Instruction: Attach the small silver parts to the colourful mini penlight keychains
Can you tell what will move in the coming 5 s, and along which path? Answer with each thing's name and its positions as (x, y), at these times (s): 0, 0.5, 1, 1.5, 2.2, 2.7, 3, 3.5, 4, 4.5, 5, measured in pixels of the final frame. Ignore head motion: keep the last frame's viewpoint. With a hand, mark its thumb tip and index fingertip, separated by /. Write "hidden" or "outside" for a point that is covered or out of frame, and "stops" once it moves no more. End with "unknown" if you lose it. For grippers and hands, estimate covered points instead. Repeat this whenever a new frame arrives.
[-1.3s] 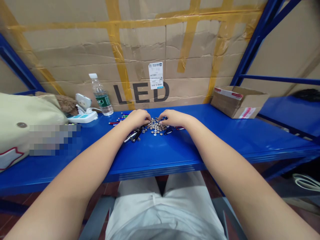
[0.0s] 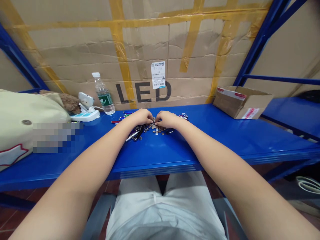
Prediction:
left hand: (151, 122)/(152, 122) (151, 122)/(152, 120) (149, 123)/(150, 123) (148, 123)/(150, 124) (149, 122)/(150, 122) (151, 125)/(152, 125) (152, 125)/(151, 124) (156, 123)/(155, 123) (159, 126)/(156, 125) stops
right hand: (156, 125)/(156, 124) (158, 124)/(156, 125) (158, 125)/(156, 125) (161, 122)/(158, 120) (161, 123)/(158, 122) (160, 124)/(159, 123) (160, 123)/(161, 125) (158, 124)/(161, 124) (158, 125)/(160, 123) (161, 124)/(160, 123) (164, 117)/(162, 118)

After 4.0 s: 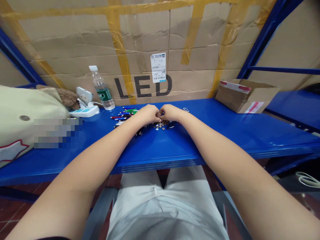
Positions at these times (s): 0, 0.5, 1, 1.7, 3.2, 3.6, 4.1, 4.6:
left hand: (159, 121)/(157, 120) (157, 121)/(157, 120) (158, 121)/(158, 120) (153, 109)/(154, 109) (155, 113)/(154, 112) (153, 114)/(152, 113) (155, 113)/(152, 112) (156, 115)/(156, 114)
right hand: (159, 120)/(161, 119) (162, 119)/(161, 118) (165, 112)/(163, 113) (164, 110)/(164, 111) (164, 113)/(162, 114) stops

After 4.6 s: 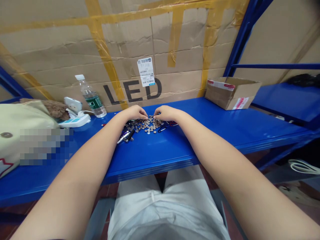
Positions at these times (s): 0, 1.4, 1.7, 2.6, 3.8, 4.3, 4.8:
left hand: (147, 119)/(147, 118) (142, 119)/(141, 119) (142, 119)/(142, 119) (140, 121)/(141, 120) (144, 120)/(142, 120) (142, 119)/(141, 120) (134, 126)/(134, 124)
right hand: (155, 118)/(154, 119) (155, 118)/(155, 119) (155, 118)/(154, 119) (150, 113)/(147, 113) (149, 117)/(150, 118) stops

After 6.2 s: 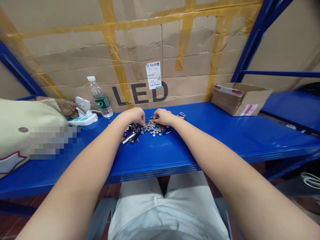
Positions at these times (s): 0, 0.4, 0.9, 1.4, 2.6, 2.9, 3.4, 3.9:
left hand: (144, 126)/(143, 124) (143, 128)/(143, 126) (146, 129)/(144, 127) (151, 120)/(147, 122) (158, 126)/(158, 124) (159, 126)/(159, 125) (160, 126)/(160, 125) (154, 121)/(155, 122)
right hand: (155, 121)/(155, 121) (156, 120)/(155, 121) (167, 119)/(163, 118) (167, 118)/(161, 118) (168, 124)/(165, 124) (170, 124)/(167, 124) (171, 123)/(168, 124) (163, 122)/(161, 122)

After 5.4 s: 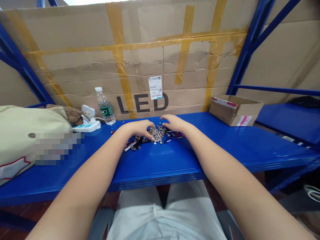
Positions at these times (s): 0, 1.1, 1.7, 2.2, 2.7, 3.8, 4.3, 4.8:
left hand: (154, 140)/(155, 130) (147, 126)/(150, 127) (144, 126)/(149, 128) (146, 126)/(151, 127) (148, 122)/(153, 122) (151, 121)/(155, 120) (156, 121)/(159, 123) (154, 122)/(158, 122)
right hand: (163, 124)/(160, 119) (162, 128)/(153, 124) (162, 127)/(153, 125) (159, 120)/(155, 119) (162, 116)/(158, 116) unknown

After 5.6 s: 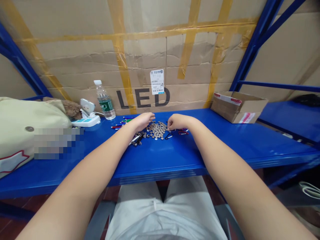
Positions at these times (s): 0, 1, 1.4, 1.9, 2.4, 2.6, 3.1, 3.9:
black mini penlight keychain: (138, 139) (138, 139) (138, 139) (138, 139) (139, 140) (139, 140) (144, 118) (151, 117)
left hand: (154, 115)/(157, 115) (148, 131)/(149, 130) (149, 131)/(149, 131) (140, 129)/(140, 128) (143, 140)/(137, 136) (143, 143)/(137, 137) (147, 120)/(142, 120) (151, 120)/(153, 118)
right hand: (170, 130)/(170, 131) (170, 132)/(170, 132) (167, 133)/(168, 133) (164, 134)/(164, 134) (162, 132)/(163, 133) (162, 132)/(163, 133) (163, 136)/(162, 135) (164, 137)/(163, 136)

